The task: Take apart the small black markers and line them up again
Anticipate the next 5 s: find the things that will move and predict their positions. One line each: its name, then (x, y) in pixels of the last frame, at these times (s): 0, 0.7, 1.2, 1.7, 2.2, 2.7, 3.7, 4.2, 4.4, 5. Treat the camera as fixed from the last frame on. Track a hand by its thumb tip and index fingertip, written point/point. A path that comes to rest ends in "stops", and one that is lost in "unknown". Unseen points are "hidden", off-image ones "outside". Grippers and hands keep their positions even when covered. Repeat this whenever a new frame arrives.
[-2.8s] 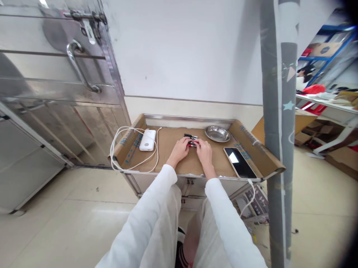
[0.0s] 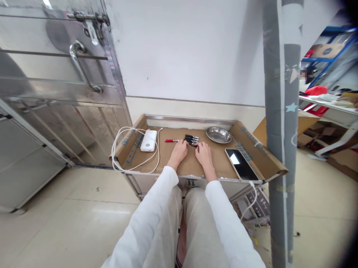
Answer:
small black marker: (192, 144) (192, 144) (192, 144) (192, 143) (191, 145) (191, 144) (172, 143) stops
left hand: (185, 146)/(188, 146) (187, 146)/(187, 147) (189, 148)/(191, 148) (190, 149)/(194, 144) (190, 146)/(190, 145) (191, 146)/(191, 145) (175, 144)/(176, 143) (186, 147)/(189, 144) stops
right hand: (198, 148)/(195, 146) (195, 148)/(195, 148) (195, 147)/(193, 148) (197, 145)/(196, 144) (197, 146)/(195, 146) (197, 146)/(194, 143) (191, 149)/(188, 143) (196, 148)/(195, 143) (197, 149)/(195, 144) (198, 149)/(197, 147)

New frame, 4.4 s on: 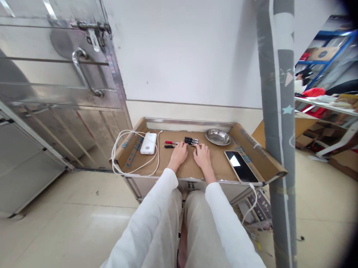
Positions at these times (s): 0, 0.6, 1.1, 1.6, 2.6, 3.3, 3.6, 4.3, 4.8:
small black marker: (191, 143) (191, 143) (191, 143) (190, 144) (190, 148) (171, 148) (171, 147) stops
left hand: (186, 149)/(188, 146) (186, 149)/(188, 146) (189, 150)/(190, 151) (188, 149)/(192, 143) (190, 149)/(190, 148) (173, 149)/(174, 146) (176, 149)/(175, 145) (185, 149)/(185, 145) (188, 146)/(188, 146)

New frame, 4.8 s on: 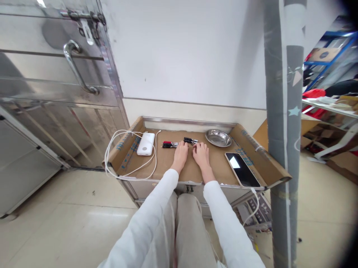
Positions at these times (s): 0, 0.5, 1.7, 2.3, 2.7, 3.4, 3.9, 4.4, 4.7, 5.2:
small black marker: (191, 141) (191, 141) (190, 143) (183, 146) (184, 146) (170, 148) stops
left hand: (187, 147)/(187, 147) (187, 148)/(190, 148) (191, 148)/(194, 141) (186, 148)/(185, 148) (185, 147)/(186, 146) (174, 151)/(173, 147) (178, 151)/(178, 146) (185, 147)/(187, 148) stops
right hand: (196, 149)/(194, 147) (194, 148)/(192, 148) (199, 147)/(196, 147) (198, 147)/(195, 147) (192, 152)/(188, 143) (190, 146)/(188, 140) (194, 146)/(190, 141) (195, 147)/(192, 145) (195, 148)/(195, 147) (193, 150)/(193, 149)

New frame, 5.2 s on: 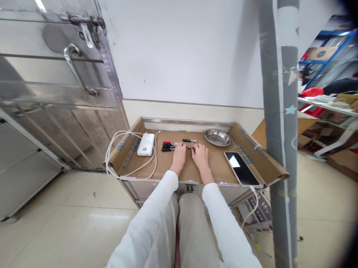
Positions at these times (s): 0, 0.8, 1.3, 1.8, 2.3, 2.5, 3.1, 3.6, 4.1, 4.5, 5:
small black marker: (190, 141) (190, 140) (192, 146) (189, 145) (171, 149) (169, 151) (169, 150) stops
left hand: (185, 148)/(186, 148) (190, 147)/(193, 140) (194, 151)/(193, 149) (188, 147)/(189, 145) (174, 148)/(174, 146) (172, 152)/(172, 148) (176, 152)/(172, 146) (174, 152)/(172, 146) (176, 149)/(176, 145) (187, 151)/(189, 151) (186, 151)/(189, 151)
right hand: (193, 149)/(193, 149) (200, 147)/(199, 146) (198, 146)/(197, 145) (195, 148)/(193, 145) (191, 153)/(193, 138) (191, 152)/(195, 139) (192, 152)/(195, 140) (192, 152)/(194, 141) (192, 152)/(189, 147) stops

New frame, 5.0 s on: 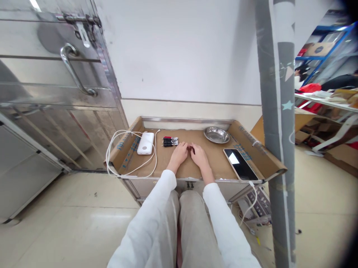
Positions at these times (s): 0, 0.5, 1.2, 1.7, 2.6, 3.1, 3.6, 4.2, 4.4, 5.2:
small black marker: (170, 146) (170, 146) (187, 145) (190, 143) (187, 138) stops
left hand: (185, 149)/(189, 149) (182, 146)/(184, 146) (185, 147)/(186, 146) (192, 143)/(192, 140) (184, 137)/(183, 134) (184, 138)/(184, 139) (184, 142)/(185, 140) (184, 143)/(184, 143) (182, 142)/(183, 143) (175, 145)/(176, 140)
right hand: (193, 150)/(188, 147) (193, 150)/(188, 146) (191, 144)/(189, 146) (195, 139)/(194, 141) (193, 141)/(192, 140) (192, 142)/(192, 142) (191, 145)/(188, 145) stops

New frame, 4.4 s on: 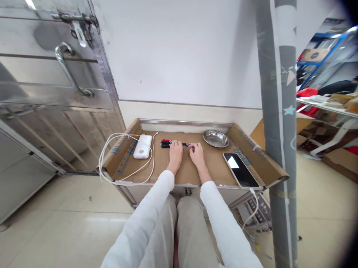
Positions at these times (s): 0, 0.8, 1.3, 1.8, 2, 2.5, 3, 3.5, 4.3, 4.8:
small black marker: (167, 147) (167, 146) (168, 147) (185, 146) (186, 147) (187, 145) (186, 144) (185, 143) stops
left hand: (181, 145)/(181, 146) (173, 149)/(174, 144) (175, 150)/(173, 144) (186, 150)/(186, 148) (188, 150)/(187, 148) (188, 146)/(186, 143) (185, 144)/(186, 140) (183, 143)/(183, 140) (180, 143)/(181, 141) (179, 142)/(180, 140)

